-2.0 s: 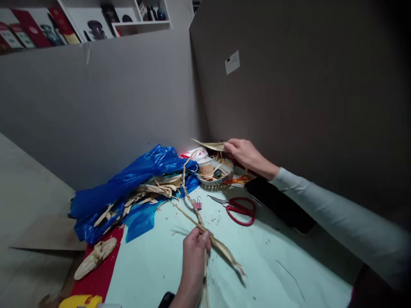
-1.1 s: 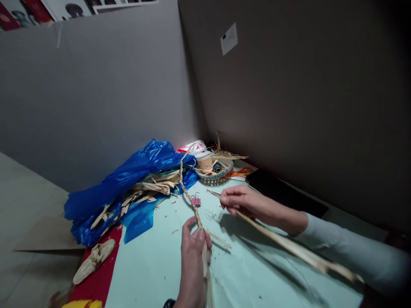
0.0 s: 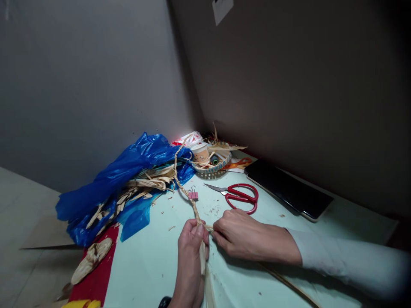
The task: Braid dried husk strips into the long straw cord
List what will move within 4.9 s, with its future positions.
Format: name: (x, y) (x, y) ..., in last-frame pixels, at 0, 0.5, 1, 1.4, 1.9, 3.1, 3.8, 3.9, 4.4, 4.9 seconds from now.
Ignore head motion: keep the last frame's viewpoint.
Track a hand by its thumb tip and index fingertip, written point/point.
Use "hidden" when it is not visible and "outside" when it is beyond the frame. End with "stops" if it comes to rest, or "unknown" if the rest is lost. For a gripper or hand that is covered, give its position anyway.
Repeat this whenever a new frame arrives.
long dried husk strip: (273, 273) (278, 263) (257, 269) (247, 274) (246, 275) (249, 260) (249, 264) (249, 265) (246, 275) (246, 274)
left hand: (206, 221)/(204, 229) (204, 221)/(203, 229) (204, 227)/(199, 224) (198, 232)/(204, 237) (208, 245)/(219, 247) (194, 220)/(190, 224) (203, 225)/(205, 230) (201, 222)/(207, 230) (202, 227)/(193, 222) (202, 230)/(196, 209)
right hand: (216, 232)/(227, 243) (209, 231)/(210, 238) (205, 226)/(213, 242) (207, 228)/(209, 240) (208, 229)/(220, 238) (208, 224)/(209, 240) (206, 224)/(211, 241) (207, 224)/(212, 241) (208, 228)/(216, 241) (203, 224)/(203, 241)

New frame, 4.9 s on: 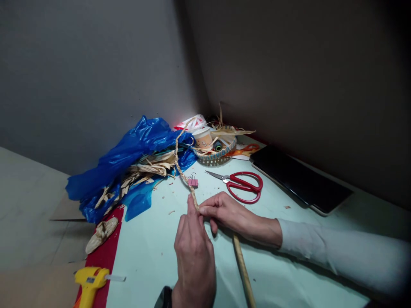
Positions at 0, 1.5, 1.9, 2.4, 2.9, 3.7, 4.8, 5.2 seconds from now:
long dried husk strip: (241, 262) (264, 257) (258, 269) (251, 286) (229, 268) (229, 269) (225, 262) (197, 287)
left hand: (199, 217)/(193, 197) (205, 212)/(203, 221) (206, 210)/(206, 218) (206, 215)/(204, 223) (204, 213)/(201, 221) (204, 221)/(192, 212) (200, 218)/(203, 219) (206, 218)/(208, 230)
right hand: (200, 211)/(199, 227) (201, 213)/(206, 213) (208, 211)/(216, 216) (214, 237)/(205, 236) (201, 216)/(206, 218) (205, 218)/(208, 228) (203, 216)/(204, 228) (210, 217)/(213, 228)

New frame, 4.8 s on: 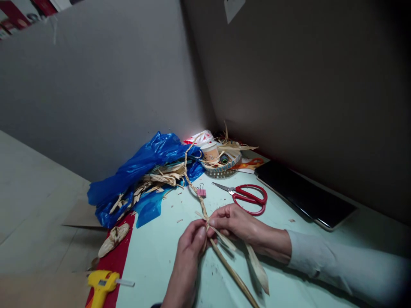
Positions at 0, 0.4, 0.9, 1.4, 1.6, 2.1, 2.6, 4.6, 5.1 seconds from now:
long dried husk strip: (230, 270) (204, 295) (211, 302) (207, 294) (207, 291) (206, 300) (201, 250) hidden hidden
pointed dried husk strip: (239, 147) (239, 147) (239, 147) (239, 147) (239, 147) (239, 147) (239, 147) (239, 147) (229, 146)
left hand: (206, 226)/(210, 228) (213, 227)/(214, 239) (214, 229)/(220, 241) (215, 232)/(217, 232) (213, 229)/(216, 228) (215, 235)/(219, 236) (209, 239)/(214, 239) unknown
right hand: (209, 224)/(210, 235) (216, 226)/(219, 237) (222, 236)/(222, 243) (215, 252)/(216, 251) (210, 224)/(214, 232) (210, 229)/(219, 245) (212, 229)/(218, 243) (229, 224)/(230, 230) (225, 150)/(227, 145)

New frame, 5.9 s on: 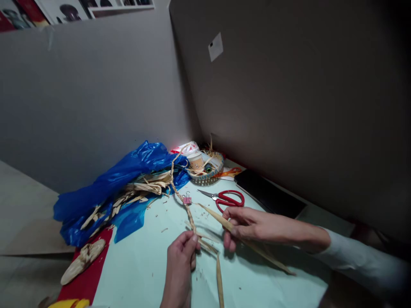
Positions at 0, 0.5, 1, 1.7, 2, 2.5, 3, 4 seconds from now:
long dried husk strip: (219, 278) (219, 285) (218, 281) (219, 282) (219, 284) (228, 297) (222, 295) (212, 291)
pointed dried husk strip: (246, 239) (217, 215) (209, 239) (208, 240) (208, 238) (252, 223) (253, 270) (247, 279)
left hand: (200, 232)/(198, 241) (197, 233)/(197, 240) (198, 233)/(196, 239) (196, 232)/(194, 240) (197, 232)/(195, 240) (200, 232)/(201, 241) (201, 236)/(201, 235) (197, 239)/(187, 233)
right hand: (225, 233)/(227, 235) (211, 219)/(215, 229) (210, 240)/(221, 256) (211, 239)/(212, 234) (211, 237)/(211, 240) (209, 242)/(214, 249) (207, 271)/(197, 261) (196, 238)/(201, 250)

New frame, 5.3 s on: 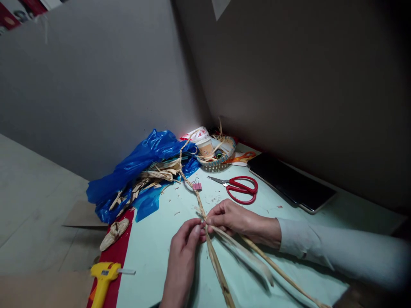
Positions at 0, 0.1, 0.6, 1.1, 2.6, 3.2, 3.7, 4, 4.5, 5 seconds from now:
pointed dried husk strip: (270, 261) (270, 260) (242, 254) hidden (230, 271) (234, 277) (237, 280) outside (219, 266) (221, 266)
left hand: (203, 226)/(206, 225) (210, 221)/(211, 225) (214, 223)/(215, 237) (213, 224)/(218, 232) (207, 231)/(212, 236) (210, 242)/(217, 243) (214, 237)/(219, 242) (212, 259)/(215, 234) (208, 227)/(212, 230) (219, 231)/(221, 236)
right hand: (205, 222)/(209, 233) (206, 222)/(210, 232) (216, 224)/(222, 234) (222, 240)/(219, 243) (215, 229)/(216, 236) (213, 231)/(218, 242) (216, 231)/(215, 239) (209, 232)/(213, 238) (209, 228)/(214, 238) (213, 226)/(219, 240)

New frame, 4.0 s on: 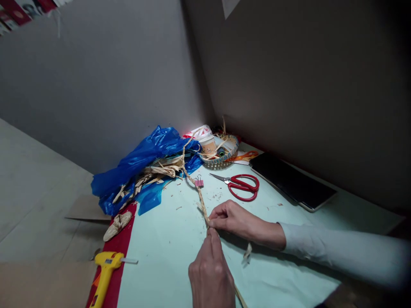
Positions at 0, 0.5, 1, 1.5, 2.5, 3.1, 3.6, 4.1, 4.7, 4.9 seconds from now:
pointed dried husk strip: (240, 296) (219, 257) (221, 257) (222, 257) (204, 276) hidden hidden hidden (241, 267) (244, 266)
left hand: (212, 251)/(215, 228) (209, 220)/(213, 224) (220, 224)/(221, 230) (216, 220)/(215, 233) (213, 222)/(211, 233) (215, 226)/(216, 239) (214, 227)/(216, 243) (217, 237)/(222, 236) (211, 243)/(213, 237) (211, 223)/(215, 224)
right hand: (210, 225)/(214, 231) (211, 221)/(215, 231) (214, 220)/(220, 233) (217, 221)/(221, 234) (212, 225)/(220, 228) (212, 225)/(216, 235) (216, 225)/(223, 234) (216, 228)/(230, 235) (216, 229)/(217, 237) (213, 225)/(217, 236)

